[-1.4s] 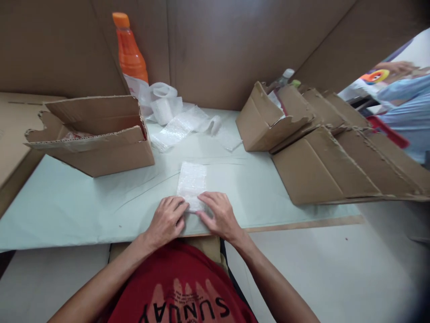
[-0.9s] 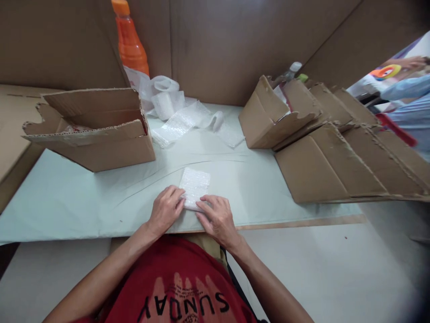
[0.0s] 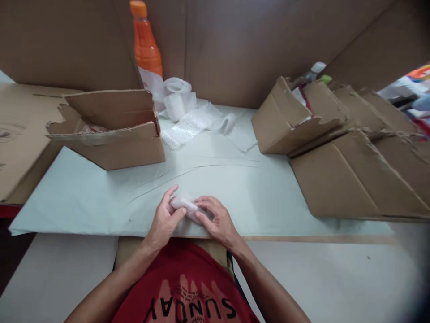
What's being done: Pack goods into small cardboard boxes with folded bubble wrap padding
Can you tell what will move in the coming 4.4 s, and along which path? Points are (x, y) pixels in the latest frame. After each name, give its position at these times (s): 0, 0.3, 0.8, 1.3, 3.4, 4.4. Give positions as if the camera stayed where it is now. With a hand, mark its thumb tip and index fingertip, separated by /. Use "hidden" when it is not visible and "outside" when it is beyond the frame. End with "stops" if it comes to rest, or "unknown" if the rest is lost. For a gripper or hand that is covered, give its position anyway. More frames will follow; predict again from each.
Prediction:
small cardboard box with red packets: (111, 132) (111, 132) (114, 127) (115, 125) hidden (52, 63)
bubble wrap strip: (187, 209) (184, 203) (113, 103) (124, 118) hidden hidden
left hand: (187, 208)/(179, 188) (170, 200)/(169, 176) (96, 149)/(99, 135) (78, 150)/(34, 128) unknown
right hand: (197, 212)/(194, 204) (192, 202)/(192, 202) (127, 106)/(131, 110) (157, 96)/(157, 100) (124, 164)/(115, 150) (292, 114)/(306, 101)

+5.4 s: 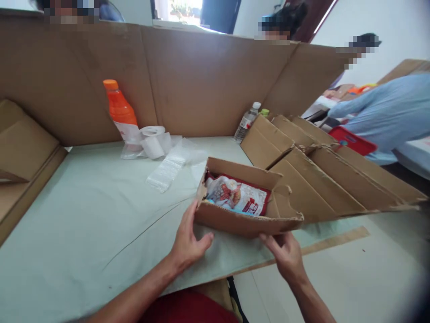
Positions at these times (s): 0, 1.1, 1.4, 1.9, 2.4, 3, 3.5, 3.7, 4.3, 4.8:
small cardboard box with white and blue packets: (243, 202) (103, 203) (120, 190) (138, 160) (137, 164) stops
bubble wrap strip: (168, 168) (178, 162) (174, 202) (174, 202) (185, 193) (187, 210) (188, 211) (188, 221) (187, 232) (186, 236)
left hand: (206, 231)/(195, 202) (98, 232)/(88, 230) (106, 219)/(97, 215) (128, 189)/(119, 181) (167, 234)/(176, 218) (178, 238)/(183, 226) (181, 244)/(180, 225) (178, 256)/(183, 240) (181, 253)/(184, 238) (177, 252)/(178, 236)
right hand: (258, 231)/(259, 223) (183, 178)/(177, 181) (174, 202)/(167, 184) (182, 179)/(178, 167) (201, 211)/(189, 204) (208, 228)/(202, 225) (199, 240)/(191, 238) (198, 250)/(191, 245) (203, 256)/(196, 247) (199, 255)/(194, 243)

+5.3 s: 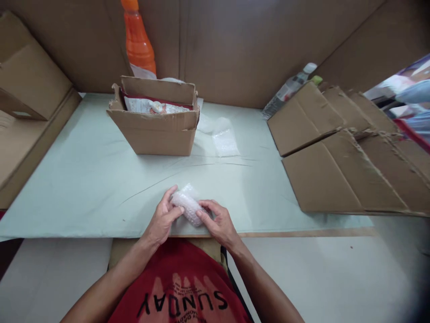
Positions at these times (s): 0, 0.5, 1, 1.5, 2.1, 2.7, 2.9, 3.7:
small cardboard box with white and blue packets: (157, 117) (157, 117) (161, 116) (164, 117) (171, 148) (144, 146) outside outside
bubble wrap strip: (187, 205) (197, 179) (150, 110) (159, 119) (159, 119) (159, 119) hidden hidden
left hand: (184, 205)/(176, 186) (158, 166)/(153, 144) (134, 133)/(141, 128) (127, 140)/(114, 119) (142, 179)/(125, 159) (121, 183)/(84, 154) (8, 185)/outside (12, 179)/outside
right hand: (199, 210)/(196, 202) (205, 181)/(206, 179) (162, 109)/(163, 112) (213, 105)/(212, 105) (195, 154)/(198, 147) (161, 157)/(169, 150) (62, 148)/(59, 117) (151, 172)/(145, 166)

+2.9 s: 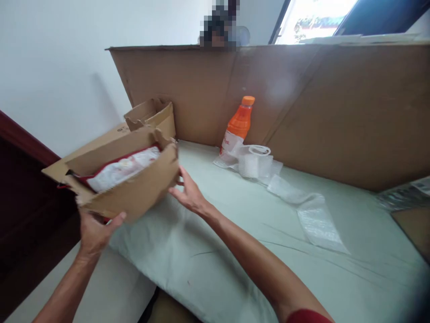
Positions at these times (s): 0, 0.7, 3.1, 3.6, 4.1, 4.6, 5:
small cardboard box with white and blue packets: (124, 175) (107, 160) hidden (137, 162) stops
bubble wrap strip: (312, 215) (312, 215) (312, 215) (323, 244) (312, 322) outside outside
left hand: (126, 208)/(99, 189) (125, 200)/(97, 182) (236, 220)/(221, 202) (228, 238)/(213, 210) outside/(280, 322) outside outside/(273, 307)
right hand: (169, 191)/(174, 167) (223, 237)/(218, 226) (311, 254)/(303, 229) (349, 283)/(330, 275) outside outside outside

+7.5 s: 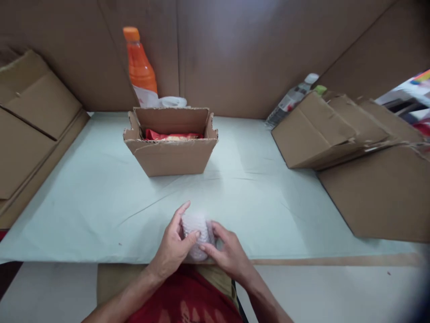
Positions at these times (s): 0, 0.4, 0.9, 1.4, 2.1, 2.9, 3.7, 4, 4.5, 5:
small cardboard box with red snack bags: (172, 142) (178, 142) (175, 147) (173, 139) (168, 165) (85, 117) (80, 112) stops
small cardboard box with white carton: (312, 132) (312, 132) (312, 132) (312, 132) (312, 132) (312, 132) (312, 132) (312, 132) (304, 140) (180, 198)
bubble wrap strip: (198, 235) (235, 143) (170, 152) (178, 144) (178, 144) hidden hidden hidden hidden hidden
left hand: (197, 230)/(189, 204) (148, 152)/(156, 138) (145, 167)/(157, 163) (136, 167)/(119, 142) (149, 216)/(132, 194) (106, 153)/(88, 142) (98, 145)/(89, 144) unknown
right hand: (202, 241)/(202, 227) (235, 159)/(240, 159) (187, 150)/(189, 155) (236, 135)/(234, 133) (197, 169)/(200, 158) (113, 147)/(112, 127) (119, 175)/(116, 165) (213, 162)/(212, 155) (312, 125)/(311, 134) (287, 201)/(272, 197)

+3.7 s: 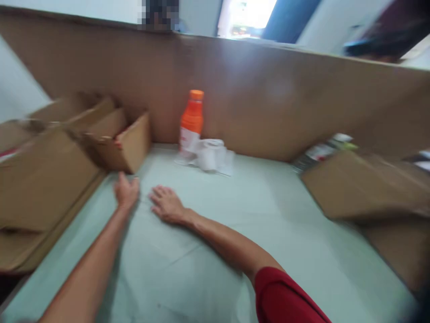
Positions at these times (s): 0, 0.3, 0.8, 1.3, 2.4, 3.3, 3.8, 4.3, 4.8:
small cardboard box with white carton: (349, 186) (349, 186) (338, 192) (217, 247) (201, 193) (195, 190) (180, 185) (186, 185) (193, 188)
bubble wrap sheet: hidden hidden hidden hidden hidden (226, 155) (226, 155) (246, 154) (288, 240)
right hand: (151, 211)/(148, 199) (255, 209)/(252, 201) (355, 185)/(354, 193) (401, 297)/(376, 285) (226, 159)/(222, 157) (255, 220)/(249, 201) (239, 180)/(235, 175) (261, 154)/(259, 155) (309, 249)/(306, 252)

